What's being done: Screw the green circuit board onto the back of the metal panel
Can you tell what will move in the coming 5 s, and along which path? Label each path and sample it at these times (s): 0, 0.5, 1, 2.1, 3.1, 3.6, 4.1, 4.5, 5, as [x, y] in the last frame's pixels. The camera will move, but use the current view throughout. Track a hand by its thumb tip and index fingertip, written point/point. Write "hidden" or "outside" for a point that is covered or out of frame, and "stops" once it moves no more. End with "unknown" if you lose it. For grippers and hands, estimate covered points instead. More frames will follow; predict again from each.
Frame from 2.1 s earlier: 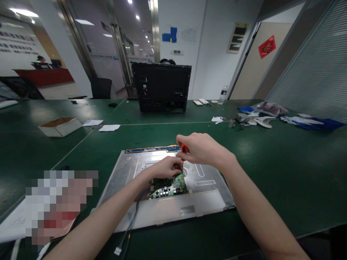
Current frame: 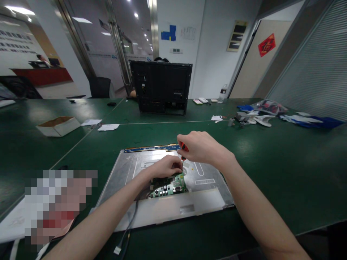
orange-handled screwdriver: [184, 153] [183, 153] [185, 152] [192, 146] [195, 144] [193, 148] [192, 167] [189, 168] [189, 169]
left hand: [181, 172]/[182, 171] [180, 171]/[182, 172] [178, 171]/[182, 171] [157, 160]/[154, 160] [186, 189]/[189, 191] [184, 190]/[188, 191] [184, 195]/[187, 191] stops
right hand: [180, 150]/[183, 147] [181, 151]/[182, 147] [181, 150]/[184, 146] [189, 144]/[193, 141] [191, 144]/[195, 139] [190, 146]/[193, 141] [189, 166]/[189, 164] [187, 168]/[188, 166] [187, 169]/[187, 167]

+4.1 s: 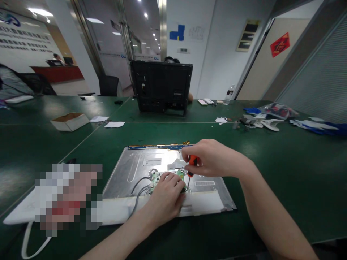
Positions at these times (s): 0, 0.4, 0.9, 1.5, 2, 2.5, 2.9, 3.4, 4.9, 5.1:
orange-handled screwdriver: [191, 168] [188, 169] [188, 169] [188, 170] [188, 172] [187, 174] [187, 176] stops
right hand: [188, 167]/[189, 164] [187, 169]/[188, 167] [187, 170]/[187, 167] [186, 170]/[186, 168] [186, 171]/[186, 169] [186, 173]/[186, 172] [189, 174]/[189, 174] [190, 176]/[189, 173] [188, 173]/[189, 172] [189, 176]/[188, 173]

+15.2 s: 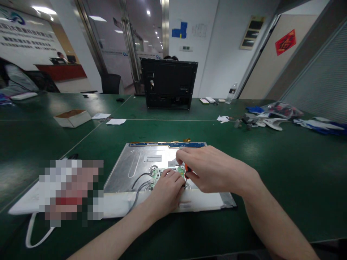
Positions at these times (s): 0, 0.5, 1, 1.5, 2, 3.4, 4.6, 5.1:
right hand: [190, 173]/[185, 168] [189, 173]/[185, 167] [186, 171]/[183, 164] [187, 169]/[184, 162] [186, 166]/[186, 161] [189, 171]/[188, 169] [184, 171]/[184, 168] [184, 169]/[184, 167]

